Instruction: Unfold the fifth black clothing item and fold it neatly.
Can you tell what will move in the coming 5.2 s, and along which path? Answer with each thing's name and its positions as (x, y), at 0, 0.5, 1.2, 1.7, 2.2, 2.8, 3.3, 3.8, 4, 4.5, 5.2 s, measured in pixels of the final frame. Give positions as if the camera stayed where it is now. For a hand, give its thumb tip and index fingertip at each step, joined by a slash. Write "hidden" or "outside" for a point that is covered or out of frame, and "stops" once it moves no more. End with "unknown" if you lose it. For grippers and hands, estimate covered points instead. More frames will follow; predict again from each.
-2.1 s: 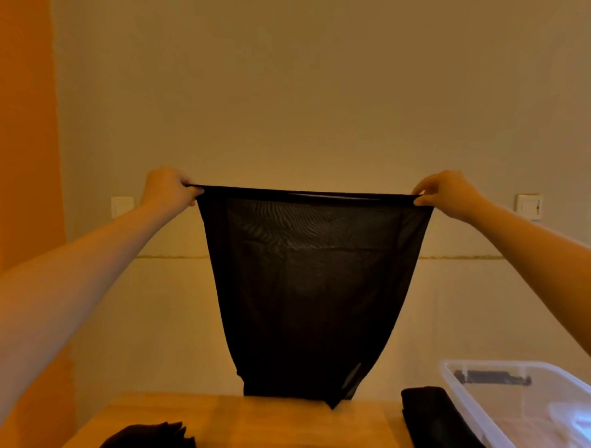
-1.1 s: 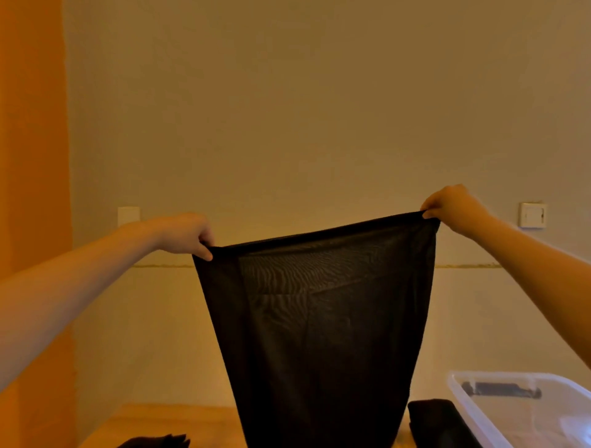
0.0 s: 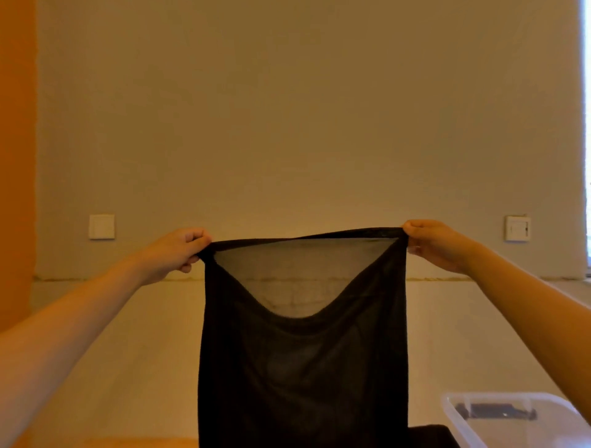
black sleeveless top: (304, 365) (299, 375) (312, 340) (320, 335) (314, 342) (297, 332) (296, 353) (295, 266) (289, 301) outside outside
left hand: (211, 236)/(208, 253) (216, 267)/(203, 276) (193, 216)/(198, 226) (192, 220)/(189, 229) (167, 226)/(175, 230) (165, 191)/(162, 190) (201, 276)/(196, 282) (187, 170)/(187, 163) (147, 242)/(154, 239) outside outside
right hand: (396, 227)/(398, 242) (401, 266)/(406, 272) (415, 225)/(424, 221) (428, 209)/(434, 210) (433, 211)/(427, 209) (425, 207)/(417, 203) (393, 284)/(398, 289) (410, 192)/(410, 188) (432, 253)/(432, 253) outside outside

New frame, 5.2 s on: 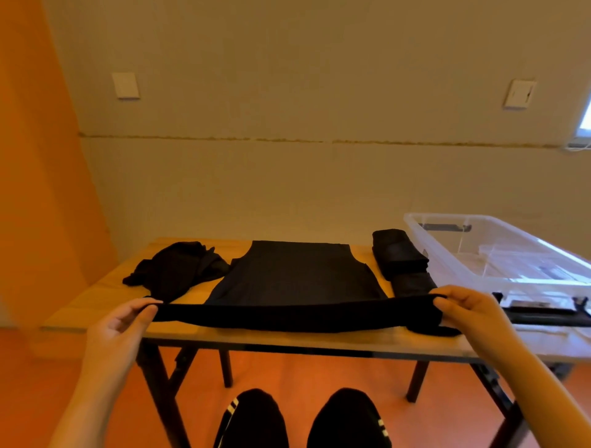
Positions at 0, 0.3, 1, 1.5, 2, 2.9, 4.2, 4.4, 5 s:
black sleeveless top: (297, 288) (301, 303) (301, 315) (296, 264) (294, 278) (294, 274) (291, 283) (293, 294) (297, 253)
left hand: (157, 301)/(166, 300) (146, 316)/(156, 312) (158, 287)/(166, 284) (219, 203)/(223, 206) (265, 261)/(257, 249) (271, 263)/(261, 251) (215, 326)/(220, 303) (206, 350)/(210, 321) (202, 215)/(206, 221)
right hand: (433, 302)/(423, 299) (445, 311)/(435, 313) (464, 297)/(434, 282) (376, 212)/(373, 213) (319, 263)/(325, 252) (320, 266)/(324, 255) (363, 322)/(374, 316) (374, 343)/(382, 348) (398, 220)/(394, 218)

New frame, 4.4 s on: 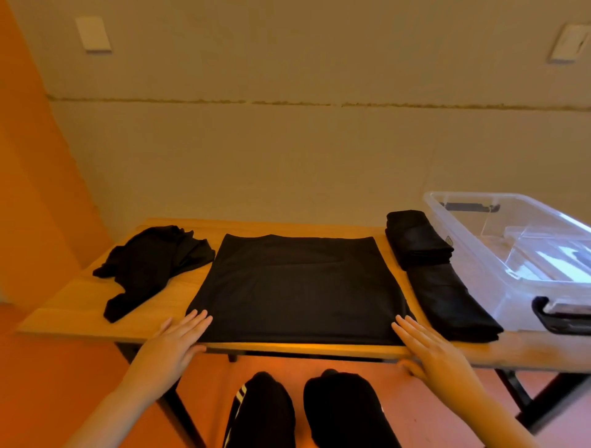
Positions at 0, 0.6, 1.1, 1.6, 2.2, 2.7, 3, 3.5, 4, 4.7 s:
black sleeveless top: (299, 291) (306, 253) (306, 218) (301, 250) (301, 288) (302, 274) (298, 264) (295, 264) (296, 267) (302, 296)
left hand: (203, 355)/(207, 321) (187, 207)/(193, 214) (144, 101)/(160, 124) (182, 143)/(186, 165) (259, 246)/(251, 233) (269, 253)/(270, 238) unknown
right hand: (393, 351)/(399, 350) (432, 212)/(425, 208) (477, 113)/(466, 111) (412, 155)/(406, 158) (347, 246)/(355, 234) (340, 250)/(349, 229) (341, 294)/(330, 279) (340, 300)/(330, 279) (361, 325)/(341, 294) (380, 354)/(374, 356)

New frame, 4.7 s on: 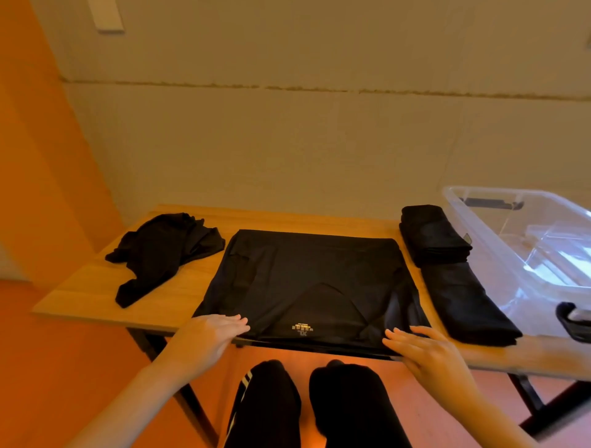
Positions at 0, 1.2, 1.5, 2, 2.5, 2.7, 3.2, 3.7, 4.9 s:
black sleeveless top: (312, 290) (307, 269) (307, 270) (311, 270) (327, 269) (324, 266) (329, 258) (331, 257) (319, 274)
left hand: (228, 343)/(247, 334) (238, 233)/(241, 232) (237, 234)/(238, 233) (270, 253)/(255, 236) (277, 248)/(253, 238) (275, 241)/(261, 228) (354, 290)/(349, 264) (363, 323)/(358, 288) (297, 287)/(305, 289)
right hand: (391, 353)/(385, 354) (385, 236)/(387, 241) (389, 239)/(388, 242) (358, 254)/(366, 238) (384, 266)/(395, 256) (374, 279)/(390, 262) (383, 294)/(396, 276) (382, 320)/(367, 284) (353, 303)/(350, 289)

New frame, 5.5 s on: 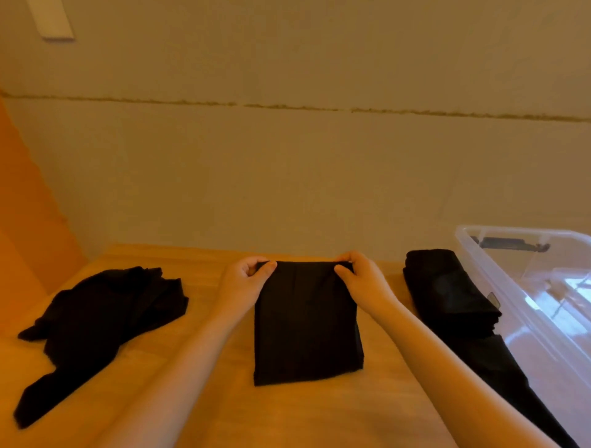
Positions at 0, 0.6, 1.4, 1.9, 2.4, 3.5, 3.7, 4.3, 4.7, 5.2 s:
black sleeveless top: (307, 322) (300, 318) (300, 308) (297, 305) (298, 302) (297, 364) (304, 365) (298, 361) stops
left hand: (274, 259)/(279, 261) (266, 262)/(268, 262) (260, 258)/(263, 259) (252, 256)/(255, 257) (257, 259)/(258, 259) (250, 304)/(244, 299) (276, 309)/(267, 287) (267, 342)/(243, 320) (267, 345)/(247, 320) (267, 346)/(248, 321)
right hand: (336, 261)/(332, 261) (314, 274)/(312, 259) (312, 260)/(311, 257) (302, 254)/(309, 265) (307, 253)/(304, 258) (315, 292)/(317, 297) (312, 295)/(311, 281) (330, 349)/(341, 327) (334, 352)/(341, 322) (344, 340)/(345, 326)

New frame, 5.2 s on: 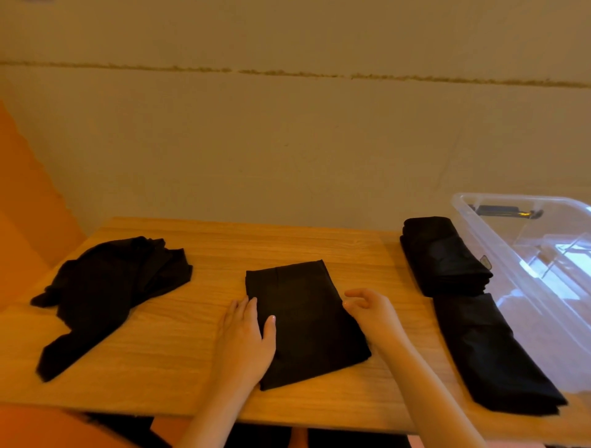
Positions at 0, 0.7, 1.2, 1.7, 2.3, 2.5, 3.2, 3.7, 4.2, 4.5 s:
black sleeveless top: (303, 322) (302, 322) (298, 322) (301, 321) (307, 360) (310, 363) (300, 320) (292, 322) stops
left hand: (271, 309)/(252, 287) (271, 309)/(252, 286) (272, 310)/(251, 285) (310, 379)/(290, 322) (279, 420)/(297, 385) (280, 387)/(293, 396) (266, 301)/(266, 301) (244, 317)/(228, 296) (249, 324)/(234, 305) (250, 325)/(234, 307)
right hand: (344, 302)/(344, 290) (337, 306)/(335, 305) (319, 318)/(320, 284) (331, 363)/(334, 305) outside/(340, 361) (354, 420)/(343, 390) (334, 304)/(341, 281) (379, 305)/(373, 304) (346, 329)/(340, 317) (347, 324)/(339, 335)

